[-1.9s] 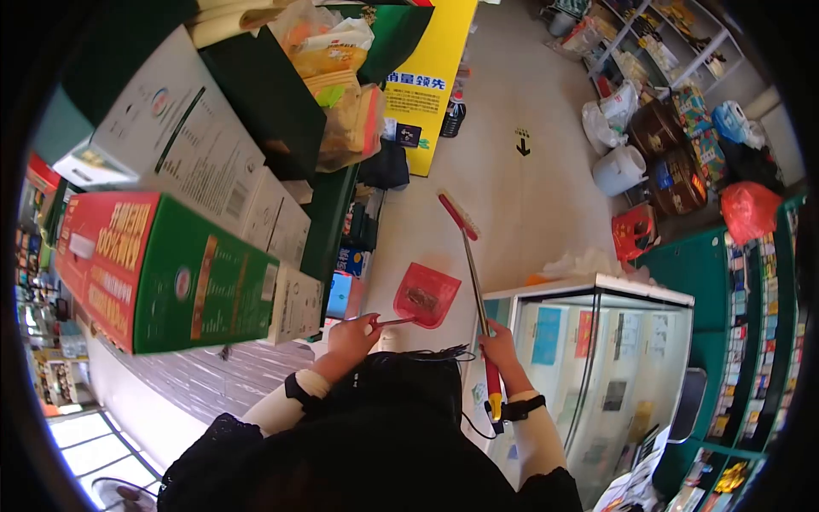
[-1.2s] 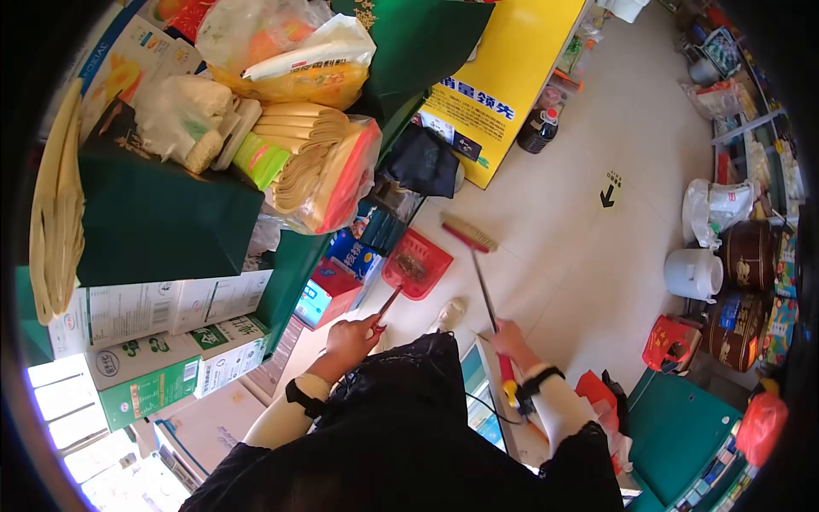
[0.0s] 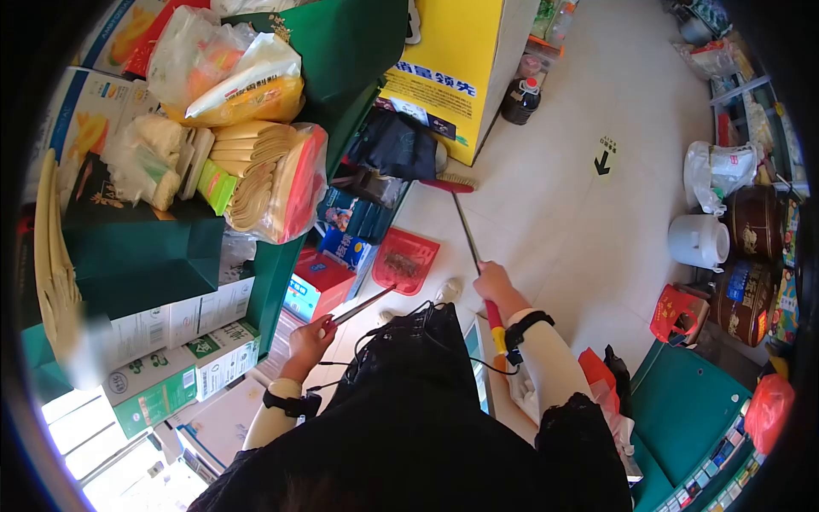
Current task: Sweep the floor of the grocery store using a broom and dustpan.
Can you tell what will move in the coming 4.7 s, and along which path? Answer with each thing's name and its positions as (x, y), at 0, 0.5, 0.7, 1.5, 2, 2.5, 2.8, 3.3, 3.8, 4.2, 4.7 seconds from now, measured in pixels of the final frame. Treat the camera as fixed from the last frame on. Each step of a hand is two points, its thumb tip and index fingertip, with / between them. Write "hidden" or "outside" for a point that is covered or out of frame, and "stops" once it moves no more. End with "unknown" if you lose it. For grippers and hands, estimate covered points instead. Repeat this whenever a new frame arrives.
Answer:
red long-handled dustpan: (404, 262) (394, 264) (385, 270) (398, 265) (406, 261) (506, 235) (583, 216) (653, 185) (707, 188) (721, 180) (701, 159)
red broom with metal pole and yellow-tipped grip: (470, 243) (451, 259) (442, 305) (433, 320) (483, 315) (582, 308) (597, 314) (656, 277) (702, 265) (703, 233) (713, 222)
right hand: (479, 279)/(481, 265) (463, 301)/(462, 286) (468, 341)/(462, 324) (466, 357)/(456, 339) (493, 356)/(494, 342) (571, 348)/(579, 335) (582, 323)/(583, 321) (649, 305)/(651, 298) (693, 268)/(694, 270) (709, 262)/(702, 253) (714, 240)/(709, 236)

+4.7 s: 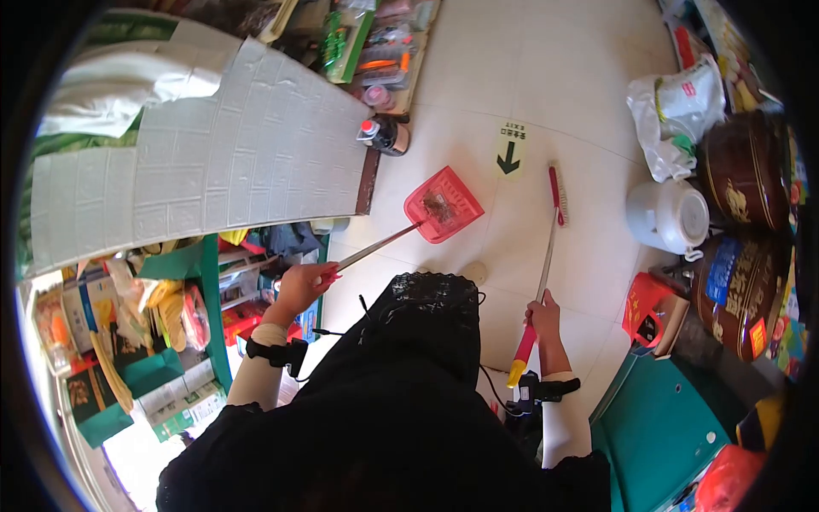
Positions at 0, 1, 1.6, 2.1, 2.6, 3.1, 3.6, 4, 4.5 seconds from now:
red long-handled dustpan: (442, 206) (285, 315) (278, 301) (273, 292) (268, 305) (270, 333) (269, 334) (298, 270) (425, 83)
red broom with metal pole and yellow-tipped grip: (546, 266) (344, 338) (339, 285) (353, 306) (321, 320) (312, 315) (307, 328) (409, 264) (594, 172)
left hand: (330, 279)/(335, 264) (257, 353)/(254, 346) (258, 350)/(256, 343) (248, 349)/(246, 340) (250, 356)/(250, 346) (256, 397)/(255, 390) (253, 382)/(252, 379) (252, 322)/(249, 315) (301, 151)/(296, 144)
right hand: (529, 304)/(545, 287) (355, 357)/(358, 347) (348, 308)/(351, 296) (360, 347)/(371, 323) (335, 347)/(343, 328) (320, 340)/(323, 322) (323, 347)/(325, 343) (414, 307)/(423, 296) (593, 218)/(605, 207)

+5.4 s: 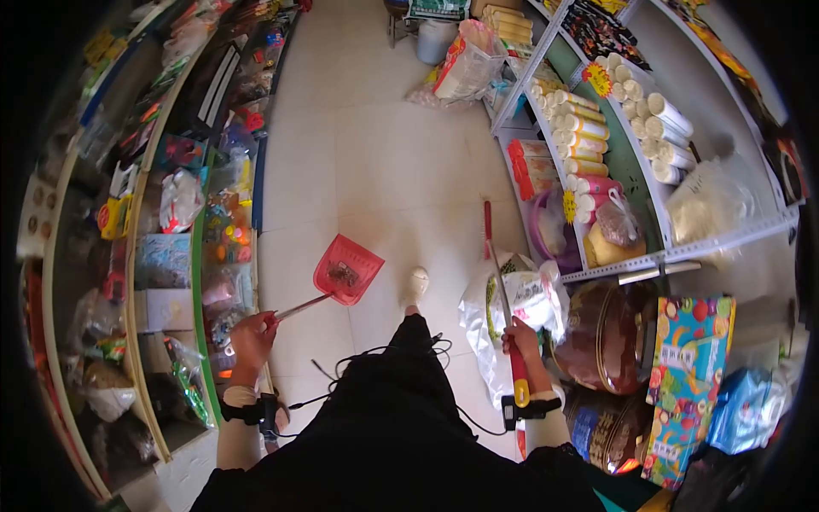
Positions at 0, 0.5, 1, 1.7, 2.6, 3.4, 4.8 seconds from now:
red long-handled dustpan: (347, 270) (425, 118) (429, 74) (418, 21) (413, 11) (419, 15) (341, 9)
red broom with metal pole and yellow-tipped grip: (503, 297) (502, 161) (451, 87) (453, 16) (466, 73) (453, 51) (369, 28)
left hand: (276, 320)/(271, 313) (379, 134)/(376, 129) (395, 76)/(394, 74) (388, 21)/(386, 20) (383, 6)/(384, 5) (389, 7)/(391, 6) (334, 14)/(337, 13)
right hand: (505, 329)/(506, 316) (503, 175)/(502, 176) (451, 94)/(450, 96) (461, 16)/(459, 20) (461, 76)/(462, 77) (447, 49)/(454, 57) (377, 27)/(378, 28)

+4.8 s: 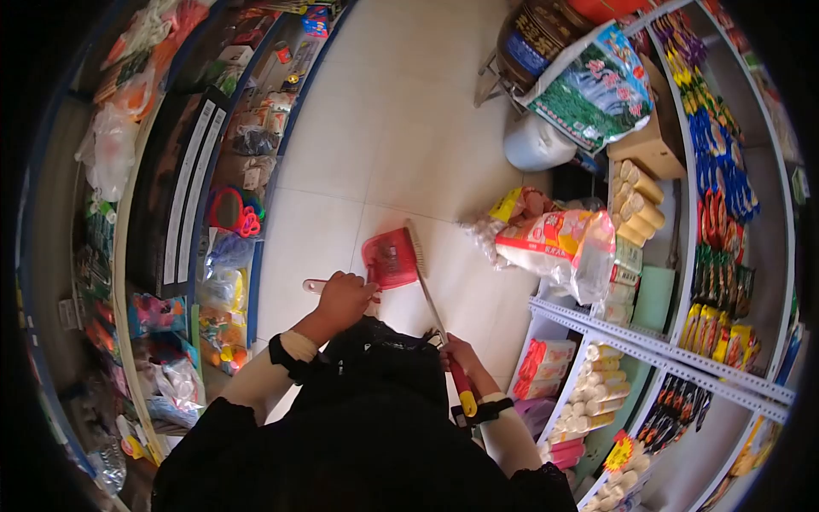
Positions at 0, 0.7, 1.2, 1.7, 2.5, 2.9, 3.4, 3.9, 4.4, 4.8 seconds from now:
red long-handled dustpan: (388, 260) (378, 132) (328, 146) (248, 201) (278, 205) (286, 195) (283, 203) (264, 215) (254, 223) (243, 236)
red broom with metal pole and yellow-tipped grip: (434, 314) (474, 196) (464, 182) (377, 273) (398, 251) (413, 238) (391, 206) (385, 277) (318, 279) (342, 259)
left hand: (365, 297)/(373, 287) (327, 190)/(331, 179) (267, 203)/(268, 193) (206, 256)/(209, 241) (218, 247)/(221, 236) (228, 239)/(234, 228) (222, 246)/(229, 232) (211, 256)/(217, 244) (217, 254)/(223, 243) (200, 289)/(203, 279)
right hand: (444, 343)/(447, 334) (473, 211)/(475, 216) (466, 209)/(467, 206) (377, 320)/(386, 305) (399, 277)/(403, 265) (415, 250)/(414, 257) (390, 241)/(402, 222) (387, 328)/(401, 312) (323, 309)/(332, 293) (346, 296)/(357, 273)

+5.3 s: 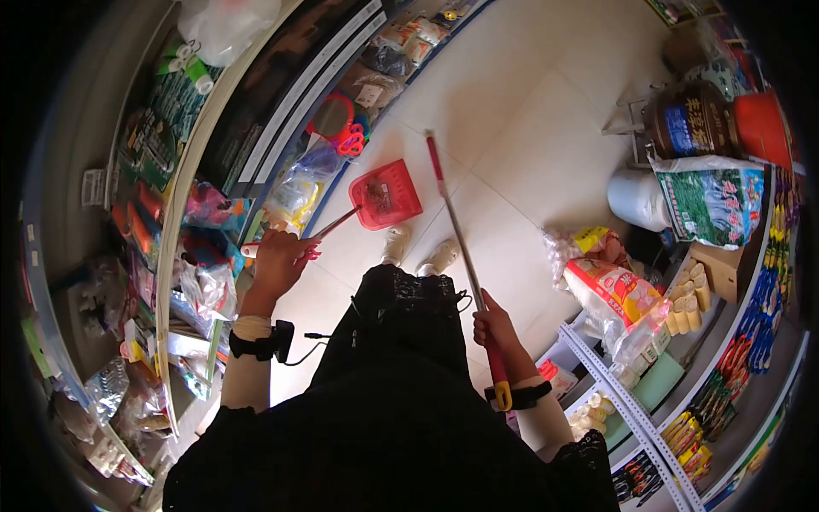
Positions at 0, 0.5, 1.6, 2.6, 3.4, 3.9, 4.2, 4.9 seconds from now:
red long-handled dustpan: (384, 196) (353, 190) (339, 173) (595, 43) outside hidden hidden hidden
red broom with metal pole and yellow-tipped grip: (466, 259) (450, 224) (417, 248) (662, 174) (667, 11) (707, 17) hidden hidden
left hand: (309, 251)/(314, 241) (287, 253)/(286, 246) (277, 243)/(280, 231) (523, 22)/(522, 10) outside unknown
right hand: (475, 313)/(482, 286) (459, 261)/(466, 236) (439, 299)/(441, 274) (660, 183)/(662, 187) (681, 29)/(680, 30) (707, 20)/(708, 22) unknown

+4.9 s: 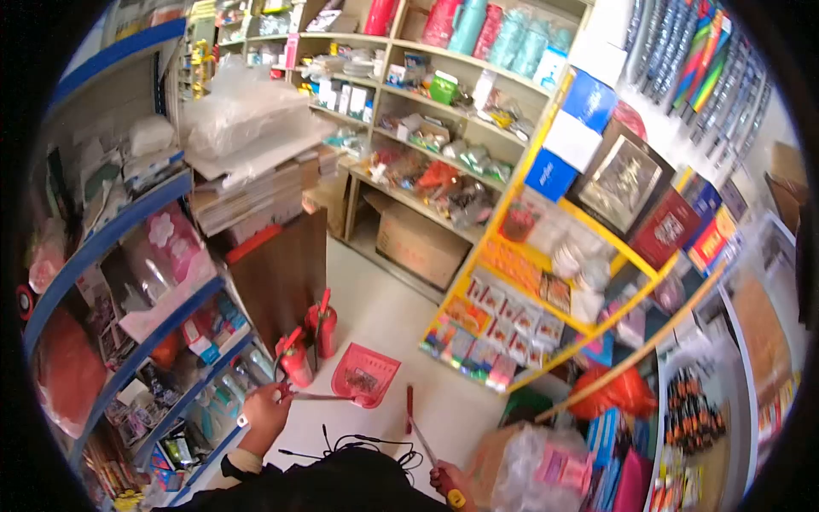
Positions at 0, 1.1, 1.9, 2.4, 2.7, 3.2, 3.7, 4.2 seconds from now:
red long-handled dustpan: (363, 376) (371, 154) (304, 121) (263, 102) (243, 93) (206, 100) (193, 92) (187, 90)
red broom with metal pole and yellow-tipped grip: (424, 444) (394, 188) (318, 136) (269, 101) (246, 95) (219, 88) (199, 73) (180, 78)
left hand: (290, 394)/(282, 388) (365, 174)/(360, 171) (313, 128)/(308, 128) (262, 108)/(259, 108) (240, 98)/(238, 98) (208, 100)/(206, 100) (195, 92)/(193, 93) (182, 92)/(181, 93)
right hand: (435, 460)/(438, 466) (401, 189)/(402, 190) (325, 134)/(322, 138) (271, 102)/(271, 103) (247, 89)/(247, 90) (223, 79)/(220, 85) (197, 72)/(197, 74) (180, 76)/(179, 79)

